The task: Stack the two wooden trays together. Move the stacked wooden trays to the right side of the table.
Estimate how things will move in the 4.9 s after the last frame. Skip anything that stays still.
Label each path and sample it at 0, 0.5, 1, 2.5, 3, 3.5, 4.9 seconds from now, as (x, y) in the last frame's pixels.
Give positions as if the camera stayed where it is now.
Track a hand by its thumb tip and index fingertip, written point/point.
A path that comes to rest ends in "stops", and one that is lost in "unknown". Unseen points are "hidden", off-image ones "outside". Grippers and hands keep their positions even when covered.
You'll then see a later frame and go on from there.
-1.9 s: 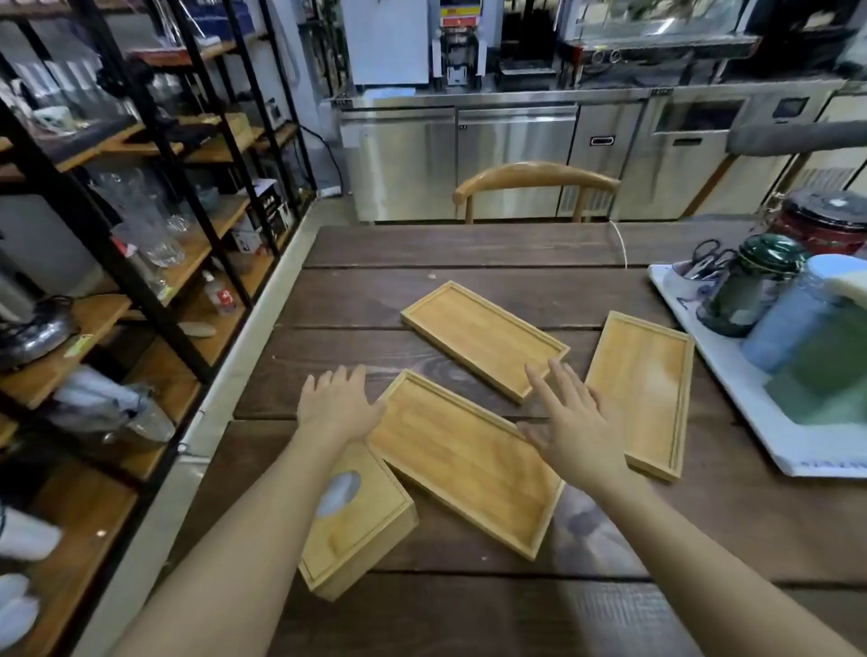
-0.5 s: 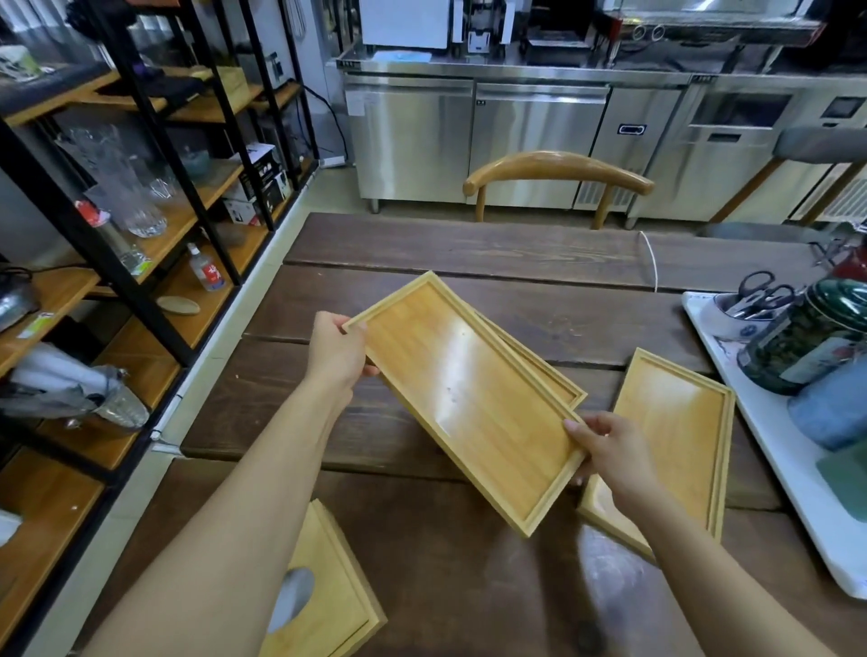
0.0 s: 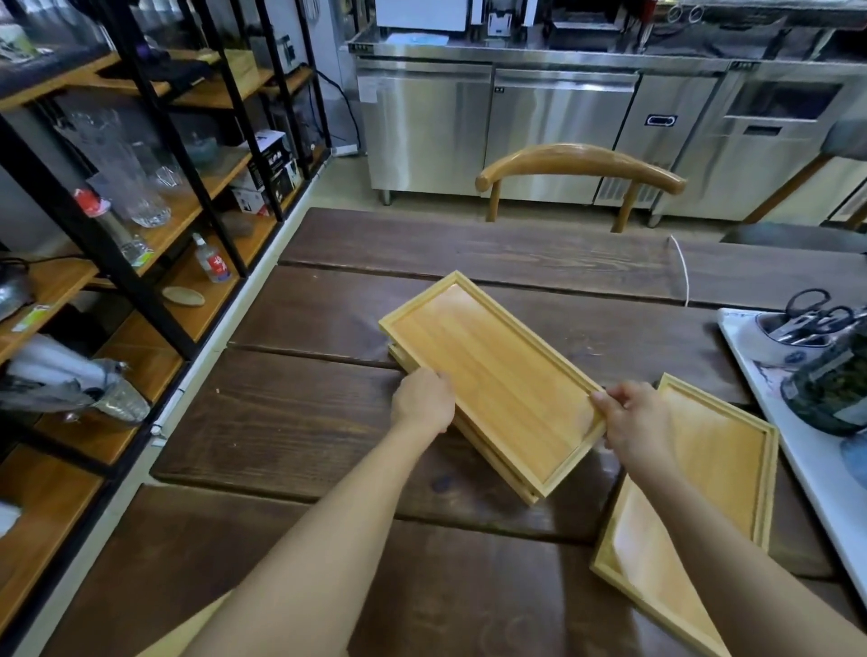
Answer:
rectangular wooden tray: (494, 381) (494, 391) (491, 394) (727, 506) stops
rectangular wooden tray: (477, 442) (477, 442) (496, 476) (688, 630) hidden hidden hidden
left hand: (435, 369)/(441, 404) (432, 377)/(442, 412) (470, 415)/(456, 410) (663, 487)/(664, 449) (674, 529)/(642, 464) (642, 593)/(639, 568) (680, 482)/(657, 444)
right hand: (593, 386)/(595, 402) (584, 398)/(587, 410) (530, 384)/(542, 382) (765, 529)/(750, 516) (754, 533)/(780, 501) outside/(750, 653) (787, 555)/(770, 510)

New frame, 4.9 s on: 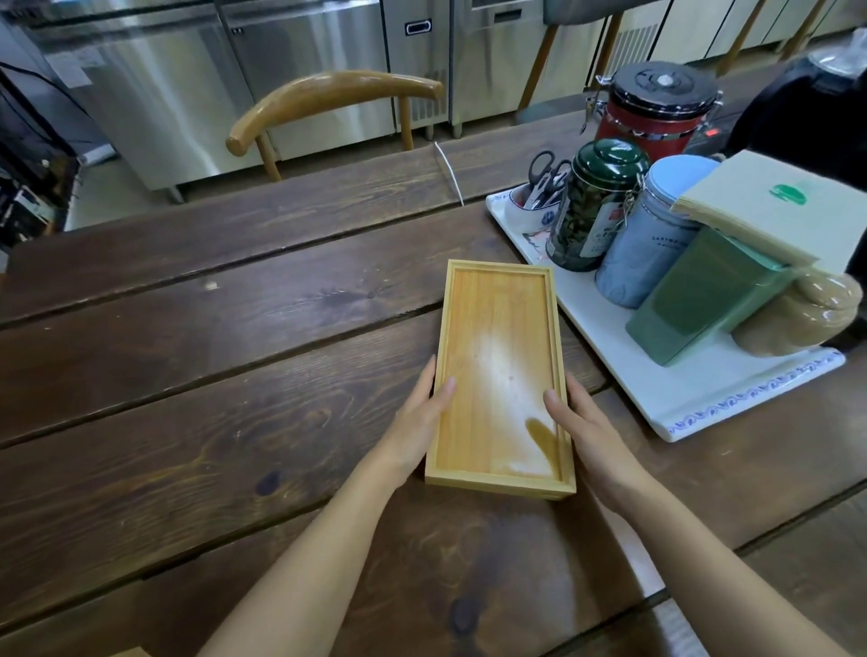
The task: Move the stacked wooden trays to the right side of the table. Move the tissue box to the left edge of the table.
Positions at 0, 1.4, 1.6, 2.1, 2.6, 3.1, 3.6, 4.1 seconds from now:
rectangular wooden tray: (500, 371) (531, 327) (532, 327) (517, 328) stops
wooden tissue box: (131, 653) (131, 653) (131, 653) (131, 653) (131, 653) outside (327, 472) (359, 407)
left hand: (461, 374)/(450, 346) (495, 338)/(461, 310) (498, 337)/(463, 310) (302, 396)/(262, 355) outside outside (247, 488)/(208, 454) (308, 399)/(274, 371)
right hand: (543, 394)/(542, 359) (563, 311)/(558, 301) (568, 310)/(559, 295) (409, 341)/(425, 286) outside/(43, 608) outside/(113, 644) (316, 467)/(321, 434) (355, 389)/(370, 322)

